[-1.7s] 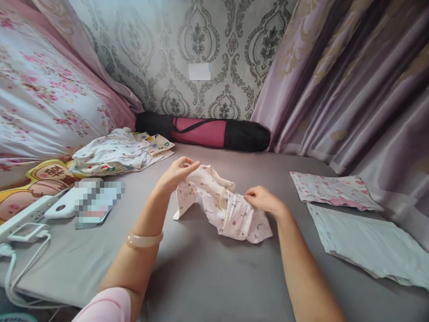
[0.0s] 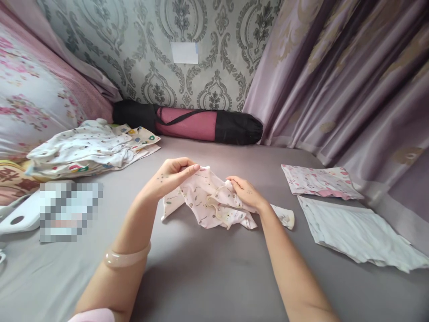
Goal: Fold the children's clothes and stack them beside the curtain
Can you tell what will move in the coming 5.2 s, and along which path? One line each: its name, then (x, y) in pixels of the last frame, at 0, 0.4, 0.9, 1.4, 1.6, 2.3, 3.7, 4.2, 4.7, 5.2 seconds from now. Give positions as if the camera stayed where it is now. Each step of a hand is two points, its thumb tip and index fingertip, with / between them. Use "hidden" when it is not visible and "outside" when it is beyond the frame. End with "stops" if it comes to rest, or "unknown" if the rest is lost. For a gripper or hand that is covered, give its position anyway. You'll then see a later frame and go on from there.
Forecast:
patterned long-sleeved baby shirt: (214, 199) (213, 199) (213, 198) (216, 198) (217, 193) (211, 174) (218, 179) (220, 178) (215, 173) (215, 176)
left hand: (202, 168)/(198, 176) (198, 171)/(197, 172) (194, 168)/(194, 170) (192, 165)/(192, 167) (194, 156)/(193, 159) (186, 121)/(187, 124) (196, 135)/(197, 140) (203, 132)/(198, 135) (193, 125)/(191, 128) (185, 126)/(188, 127)
right hand: (231, 181)/(225, 180) (233, 186)/(229, 181) (235, 189)/(239, 188) (243, 182)/(244, 180) (247, 167)/(249, 165) (263, 137)/(258, 135) (255, 155)/(252, 149) (256, 144)/(256, 142) (257, 136)/(257, 138) (262, 138)/(256, 138)

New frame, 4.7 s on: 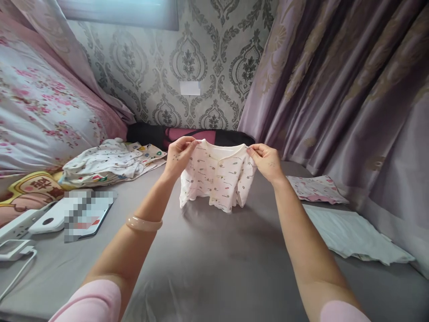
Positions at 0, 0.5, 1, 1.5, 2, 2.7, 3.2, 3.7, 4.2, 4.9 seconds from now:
patterned long-sleeved baby shirt: (216, 174) (216, 176) (213, 190) (212, 230) (212, 221) (213, 208) (212, 207) (212, 207) (212, 207) (212, 200)
left hand: (200, 141)/(197, 144) (194, 142)/(195, 143) (178, 143)/(179, 141) (196, 184)/(194, 188) (199, 181)/(197, 184) (200, 176)/(200, 175) (210, 190)/(210, 182) (208, 189)/(210, 183) (166, 186)/(167, 187) (159, 196)/(159, 195)
right hand: (246, 149)/(246, 151) (249, 150)/(246, 150) (269, 158)/(264, 154) (237, 188)/(234, 189) (233, 188)/(230, 189) (232, 180)/(230, 181) (231, 179)/(227, 179) (213, 189)/(219, 182) (208, 184)/(207, 180) (188, 182)/(188, 180)

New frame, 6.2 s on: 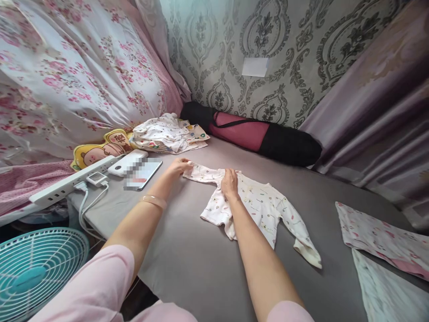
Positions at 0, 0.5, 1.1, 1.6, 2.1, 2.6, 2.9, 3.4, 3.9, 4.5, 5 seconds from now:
left hand: (197, 166)/(192, 164) (191, 159)/(192, 161) (192, 163)/(193, 160) (207, 175)/(207, 168) (189, 169)/(191, 164) (189, 169)/(189, 164) (191, 170)/(189, 164) (206, 166)/(203, 165) (271, 195)/(276, 196) (280, 210)/(282, 198) (282, 214)/(283, 199)
right hand: (228, 175)/(224, 170) (221, 174)/(223, 170) (216, 175)/(221, 168) (219, 175)/(221, 168) (218, 175)/(221, 168) (252, 181)/(246, 180) (305, 206)/(297, 204) (298, 216)/(299, 218) (298, 217)/(297, 219) (304, 210)/(301, 211) (305, 229)/(320, 239)

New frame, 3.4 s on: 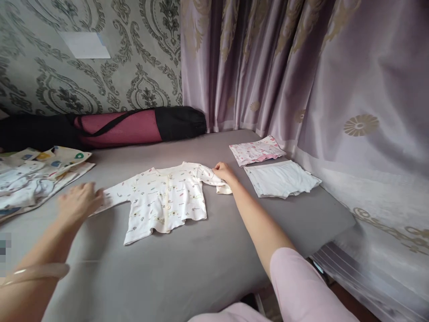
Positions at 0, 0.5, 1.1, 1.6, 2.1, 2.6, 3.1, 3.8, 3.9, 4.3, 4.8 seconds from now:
left hand: (103, 188)/(100, 189) (188, 168)/(193, 166) (199, 174)/(198, 165) stops
right hand: (213, 170)/(214, 170) (213, 170)/(214, 172) (213, 163)/(212, 165) (214, 175)/(226, 174) (222, 165)/(228, 164) (237, 165)/(232, 167) (236, 166)/(233, 166) (210, 175)/(214, 167) (217, 175)/(220, 167) (227, 175)/(228, 167) (224, 177)/(223, 172)

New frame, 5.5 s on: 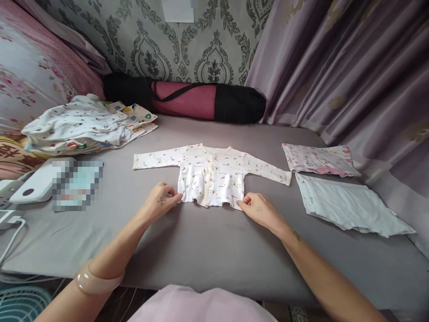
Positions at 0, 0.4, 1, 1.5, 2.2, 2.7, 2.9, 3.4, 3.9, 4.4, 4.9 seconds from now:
left hand: (182, 195)/(175, 200) (178, 189)/(176, 186) (173, 192)/(177, 190) (207, 180)/(208, 169) unknown
right hand: (240, 202)/(247, 210) (245, 201)/(240, 196) (252, 200)/(242, 199) (218, 172)/(217, 162) (218, 210)/(211, 192) (225, 241)/(214, 223) (219, 216)/(212, 216) (212, 200)/(210, 204) (213, 194)/(212, 198) (208, 205)/(203, 198) (210, 230)/(201, 224)

